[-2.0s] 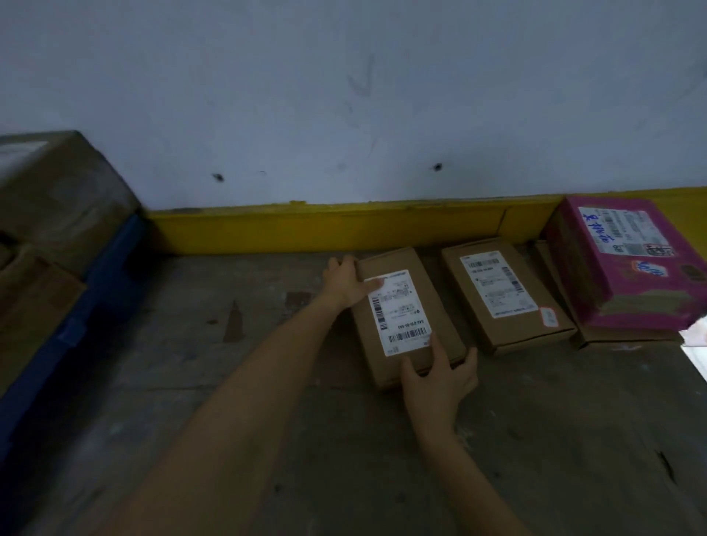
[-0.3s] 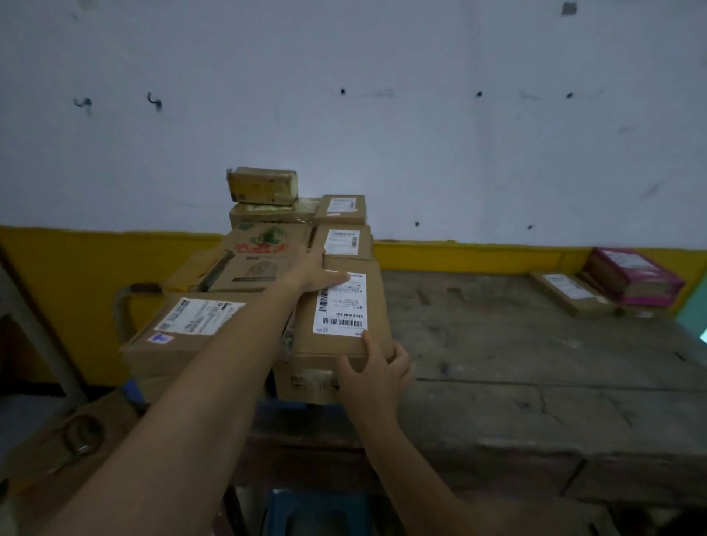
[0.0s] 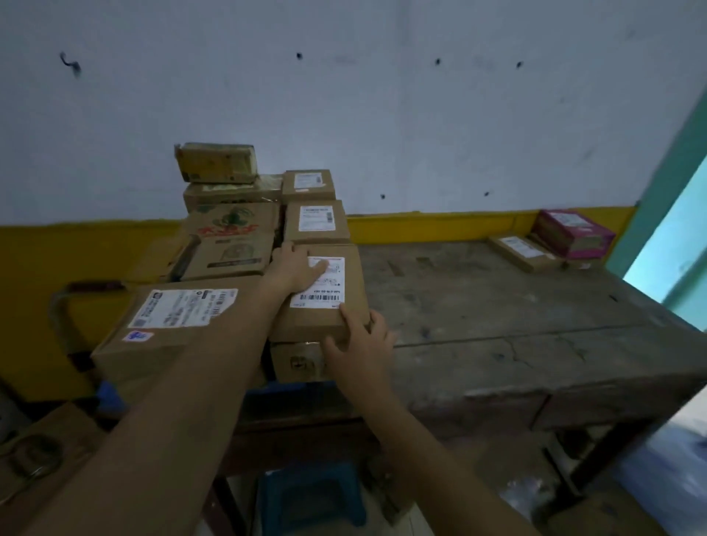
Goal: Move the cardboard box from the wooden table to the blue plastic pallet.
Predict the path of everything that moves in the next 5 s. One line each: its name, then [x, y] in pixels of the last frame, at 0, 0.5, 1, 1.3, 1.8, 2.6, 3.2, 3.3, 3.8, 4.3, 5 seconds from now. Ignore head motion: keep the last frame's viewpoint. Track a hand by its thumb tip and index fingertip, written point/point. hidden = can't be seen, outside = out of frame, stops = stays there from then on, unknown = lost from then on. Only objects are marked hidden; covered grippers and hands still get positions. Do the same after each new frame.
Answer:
flat cardboard box with label and red-edged sticker: [525, 252] [525, 252] [525, 252] [525, 252] [525, 252] [521, 257] [511, 262] [507, 254] [446, 210] [292, 219] [194, 295]
left hand: [326, 257]/[302, 248] [324, 247]/[309, 240] [435, 239]/[415, 225] [500, 260]/[481, 249] [521, 249]/[505, 240] [501, 242]/[489, 235] [491, 249]/[471, 238] [489, 238]/[467, 226] [433, 194]/[398, 178] [262, 205]/[213, 193] [145, 296]/[103, 293]
right hand: [327, 333]/[343, 297] [357, 302]/[371, 282] [468, 293]/[475, 279] [539, 303]/[545, 289] [566, 274]/[573, 265] [537, 257]/[545, 250] [538, 260]/[539, 254] [537, 255]/[539, 246] [502, 207]/[495, 198] [358, 202]/[350, 192] [212, 266]/[221, 276]

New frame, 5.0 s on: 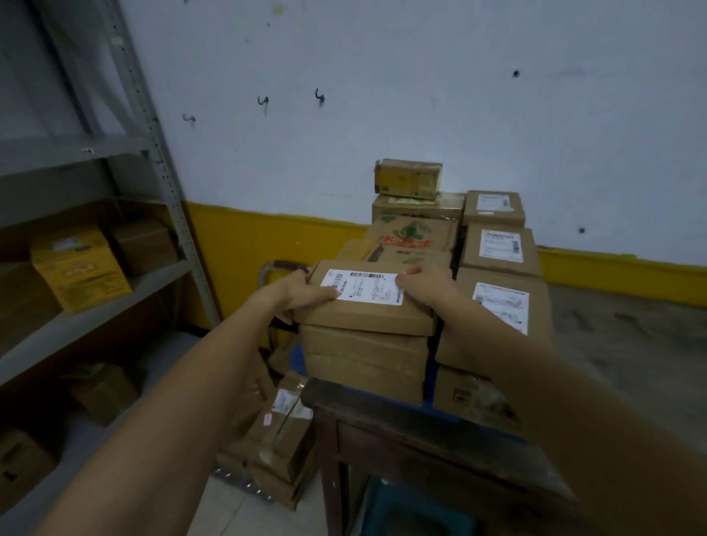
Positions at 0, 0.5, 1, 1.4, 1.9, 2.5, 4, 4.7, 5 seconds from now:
pink box: outside outside outside outside outside outside outside [581, 177] [447, 168]
left hand: [339, 289]/[309, 278] [344, 285]/[310, 280] [430, 226]/[404, 219] outside/[662, 234] outside outside outside [524, 154]/[492, 139] [405, 154]/[387, 145]
right hand: [398, 276]/[400, 286] [403, 277]/[409, 279] [535, 261]/[550, 238] outside outside outside outside [615, 168]/[644, 139] [468, 161]/[495, 138]

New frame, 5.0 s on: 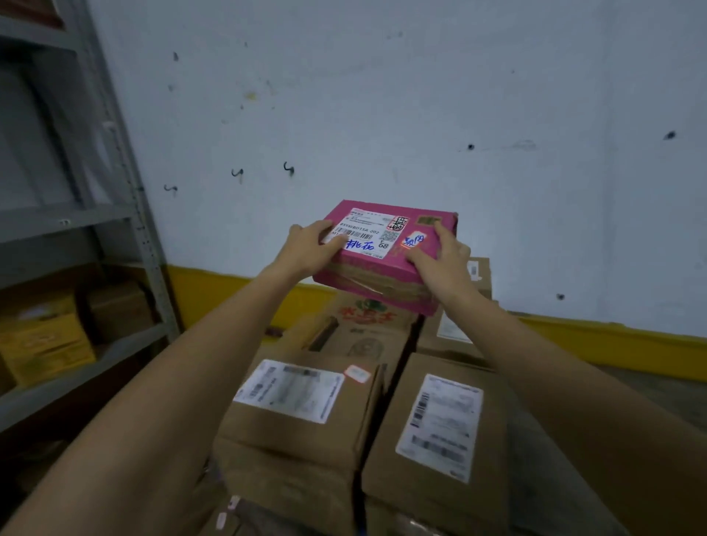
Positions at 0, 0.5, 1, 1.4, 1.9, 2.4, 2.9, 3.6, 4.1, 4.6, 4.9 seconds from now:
pink box: [387, 249] [370, 280] [377, 287] [382, 284] [380, 279] stops
left hand: [344, 233]/[331, 222] [338, 264]/[333, 256] [357, 272]/[344, 264] [364, 271]/[348, 264] [363, 261]/[351, 253] [542, 296]/[521, 281] outside outside outside outside outside
right hand: [407, 242]/[437, 216] [380, 268]/[403, 252] [392, 277]/[402, 270] [400, 274]/[407, 266] [413, 270]/[425, 256] [577, 344]/[578, 311] outside outside outside outside outside

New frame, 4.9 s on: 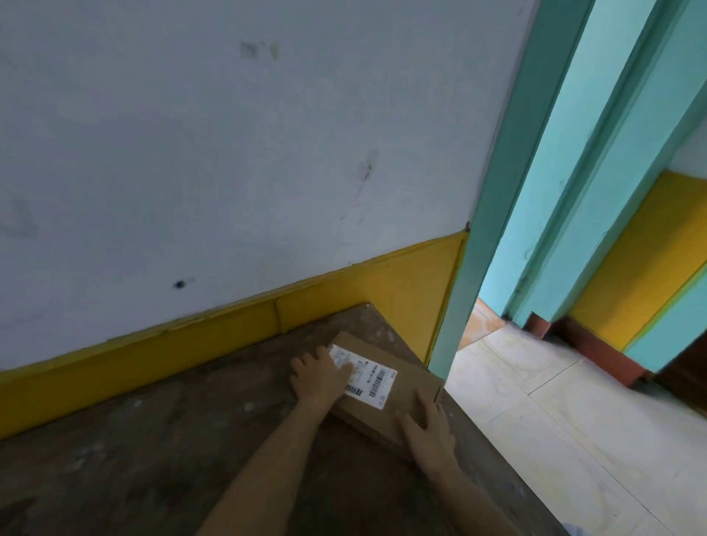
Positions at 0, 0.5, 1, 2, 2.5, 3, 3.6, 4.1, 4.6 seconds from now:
flat cardboard box with red-stamped label: [381, 389] [309, 476] hidden hidden hidden hidden hidden hidden hidden
left hand: [351, 359]/[319, 345] [212, 498]/[155, 459] unknown
right hand: [398, 407]/[416, 384] outside/[399, 456] unknown

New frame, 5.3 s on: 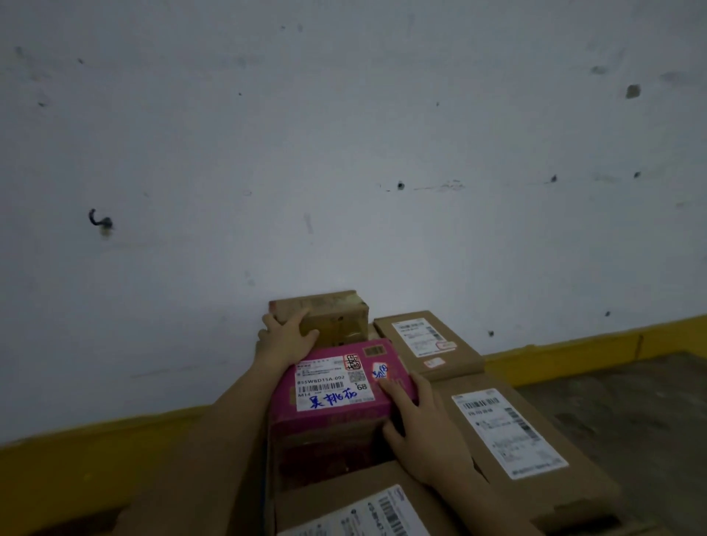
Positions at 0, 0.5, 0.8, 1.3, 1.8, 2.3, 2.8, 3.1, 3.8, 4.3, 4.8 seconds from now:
flat cardboard box with red-stamped label: [359, 508] [359, 508] [359, 508] [359, 508] [359, 508] [359, 508] [373, 522] outside outside outside outside
small worn yellow-brown box: [319, 317] [334, 314] [338, 319] stops
left hand: [318, 328]/[303, 306] [328, 322]/[307, 295] [299, 361]/[285, 336] [320, 385]/[296, 373] [320, 386]/[296, 372] [316, 394]/[286, 367] [372, 503]/[344, 452] [375, 530]/[345, 472] outside/[342, 499] outside outside
right hand: [378, 412]/[377, 369] [372, 412]/[378, 370] [406, 370]/[415, 347] [475, 400]/[479, 388] [472, 401]/[476, 384] [462, 397]/[466, 365] [408, 478]/[402, 432] [417, 499]/[409, 448] [474, 510]/[451, 451] outside outside

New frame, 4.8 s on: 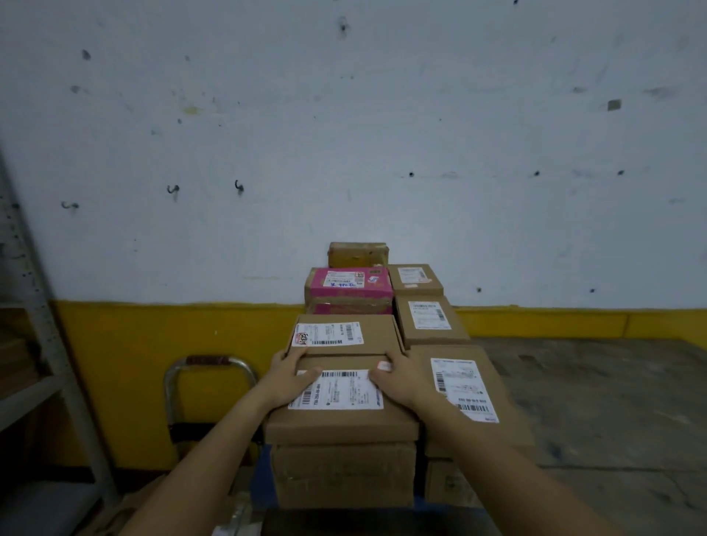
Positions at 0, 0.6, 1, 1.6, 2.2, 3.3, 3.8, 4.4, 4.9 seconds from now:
left hand: [321, 366]/[308, 346] [373, 365]/[358, 341] [378, 369]/[364, 347] [348, 364]/[322, 345] [348, 365]/[324, 345] [339, 342]/[313, 324] [334, 337]/[314, 322] [382, 371]/[366, 344] [383, 370]/[366, 343]
right hand: [370, 367]/[383, 353] [470, 376]/[477, 359] [465, 377]/[462, 357] [486, 376]/[473, 381] [475, 370]/[464, 383] [454, 349]/[456, 333] [386, 339]/[394, 329] [461, 371]/[463, 354] [458, 371]/[458, 358]

